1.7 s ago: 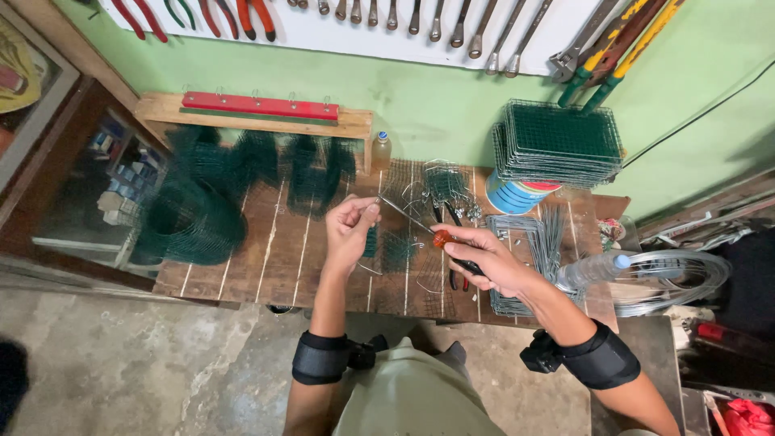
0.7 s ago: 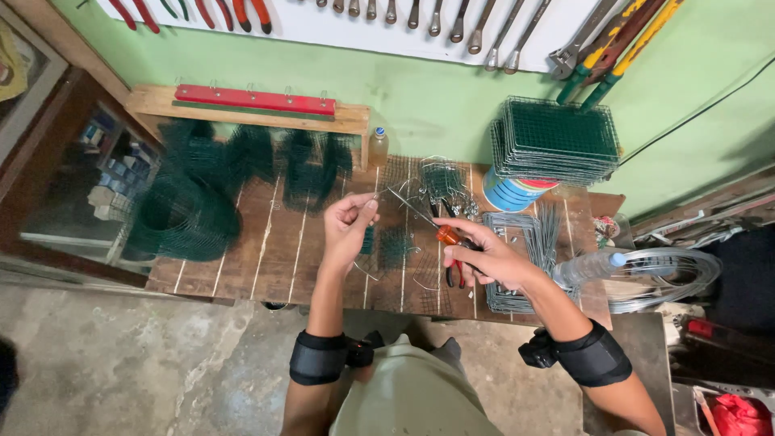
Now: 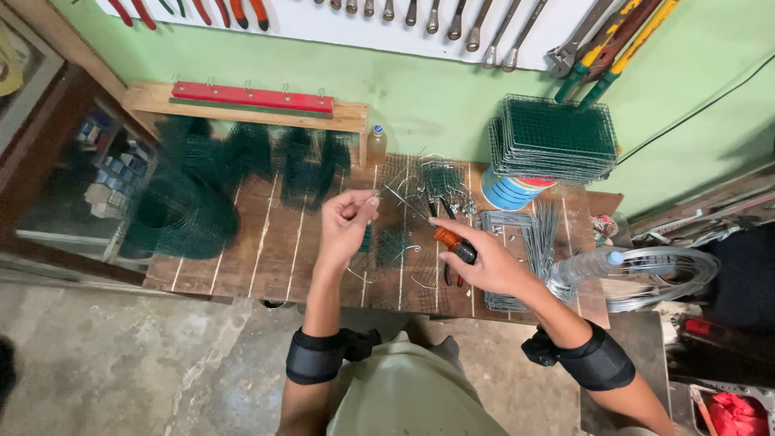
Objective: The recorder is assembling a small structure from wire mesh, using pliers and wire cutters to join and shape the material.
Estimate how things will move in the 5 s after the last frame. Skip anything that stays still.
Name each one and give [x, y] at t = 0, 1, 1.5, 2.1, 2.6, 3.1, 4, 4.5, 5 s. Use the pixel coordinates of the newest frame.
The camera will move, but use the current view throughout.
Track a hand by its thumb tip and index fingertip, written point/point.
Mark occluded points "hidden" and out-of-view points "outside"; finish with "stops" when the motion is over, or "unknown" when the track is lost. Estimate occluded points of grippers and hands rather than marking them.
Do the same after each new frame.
screwdriver with orange and black handle: [442, 234] [442, 238] [443, 240] [441, 240] [443, 245] [444, 238] [440, 193] [462, 182] [456, 178]
small wire-framed mesh panel: [363, 245] [377, 239] [377, 236] [379, 241] [378, 246] [374, 250] [368, 253] [381, 206] [372, 198]
left hand: [376, 202]/[377, 195] [378, 201]/[383, 196] [381, 200]/[385, 195] [383, 203]/[387, 200] [383, 208]/[386, 205] [382, 213]/[384, 212] [408, 231]/[413, 230] [314, 176]/[356, 165] [421, 223]/[413, 199]
right hand: [447, 259]/[433, 224] [449, 262]/[435, 227] [450, 262]/[436, 226] [453, 261]/[436, 228] [443, 266]/[433, 235] [470, 270]/[429, 230] [421, 219]/[431, 205] [435, 203]/[447, 192] [432, 200]/[446, 187]

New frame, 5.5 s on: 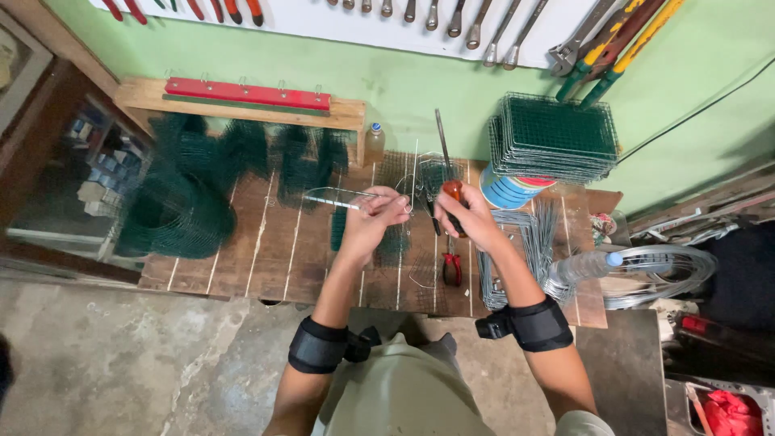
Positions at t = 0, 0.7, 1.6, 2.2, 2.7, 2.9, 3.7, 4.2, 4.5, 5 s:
screwdriver with orange and black handle: [452, 188] [451, 224] [453, 233] [454, 238] [464, 227] [466, 224] [469, 230] [481, 229] [471, 232] [468, 244]
small wire-framed mesh panel: [349, 200] [348, 183] [354, 181] [356, 178] [356, 187] [356, 189] [362, 194] [375, 197] [370, 192] [370, 190]
left hand: [402, 200]/[399, 197] [396, 196]/[399, 188] [401, 198]/[404, 192] [405, 205]/[409, 198] [416, 208]/[417, 202] [419, 209]/[420, 204] [422, 206]/[423, 201] [436, 218]/[434, 214] [434, 213]/[436, 211] [429, 220]/[438, 207]
right hand: [438, 198]/[446, 200] [449, 235]/[447, 233] [454, 235]/[450, 242] [457, 239]/[455, 253] [465, 236]/[461, 233] [466, 234]/[466, 224] [470, 238]/[465, 229] [468, 234]/[483, 228] [468, 235]/[473, 231] [463, 245]/[479, 261]

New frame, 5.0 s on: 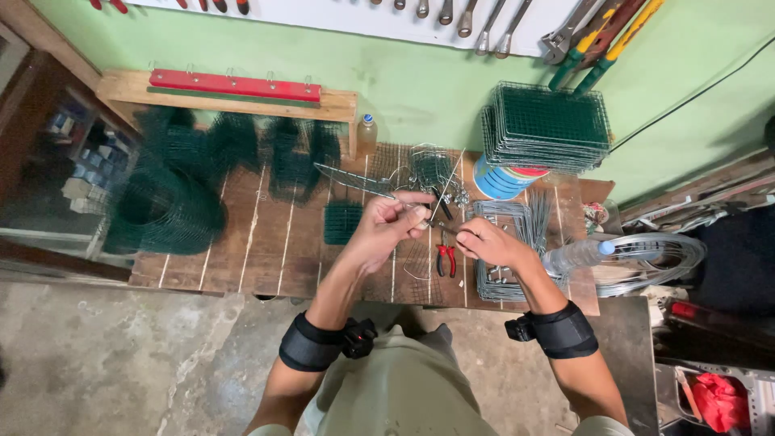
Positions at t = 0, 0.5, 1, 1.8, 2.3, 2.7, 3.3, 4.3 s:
screwdriver with orange and black handle: [461, 235] [454, 245] [493, 199] [479, 184] [480, 178] [472, 180] [458, 216] [455, 217]
small wire-framed mesh panel: [361, 183] [358, 184] [371, 203] [372, 230] [372, 225] [364, 219] [359, 233] [348, 221]
left hand: [422, 212]/[431, 199] [423, 212]/[432, 197] [430, 213]/[429, 201] [430, 211]/[432, 202] [423, 207]/[424, 196] [420, 204]/[415, 189] [393, 181]/[385, 178] [396, 186]/[395, 175]
right hand: [456, 237]/[473, 251] [453, 241]/[462, 268] [453, 204]/[468, 207] [444, 193]/[460, 196] [441, 187]/[460, 187] [439, 183]/[456, 187] [456, 235]/[455, 200] [458, 231]/[449, 203]

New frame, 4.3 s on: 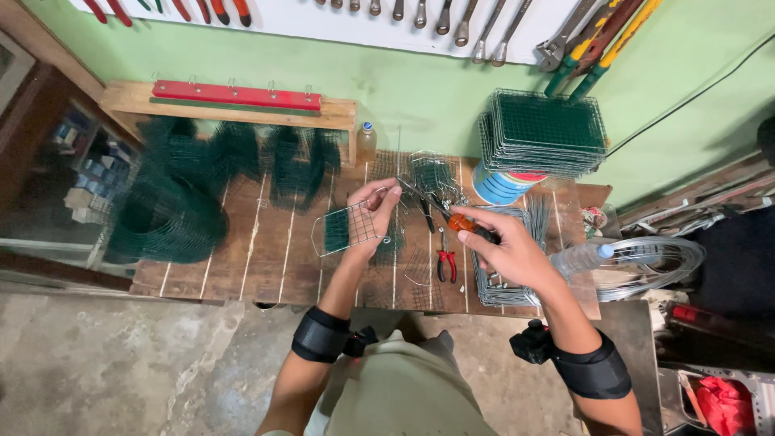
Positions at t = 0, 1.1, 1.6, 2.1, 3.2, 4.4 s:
screwdriver with orange and black handle: [457, 222] [453, 224] [443, 234] [430, 244] [443, 237] [437, 244]
right hand: [460, 236]/[450, 208] [456, 243]/[458, 204] [442, 248]/[441, 234] [439, 247]/[412, 246] [460, 237]/[429, 234] [448, 249]/[420, 245]

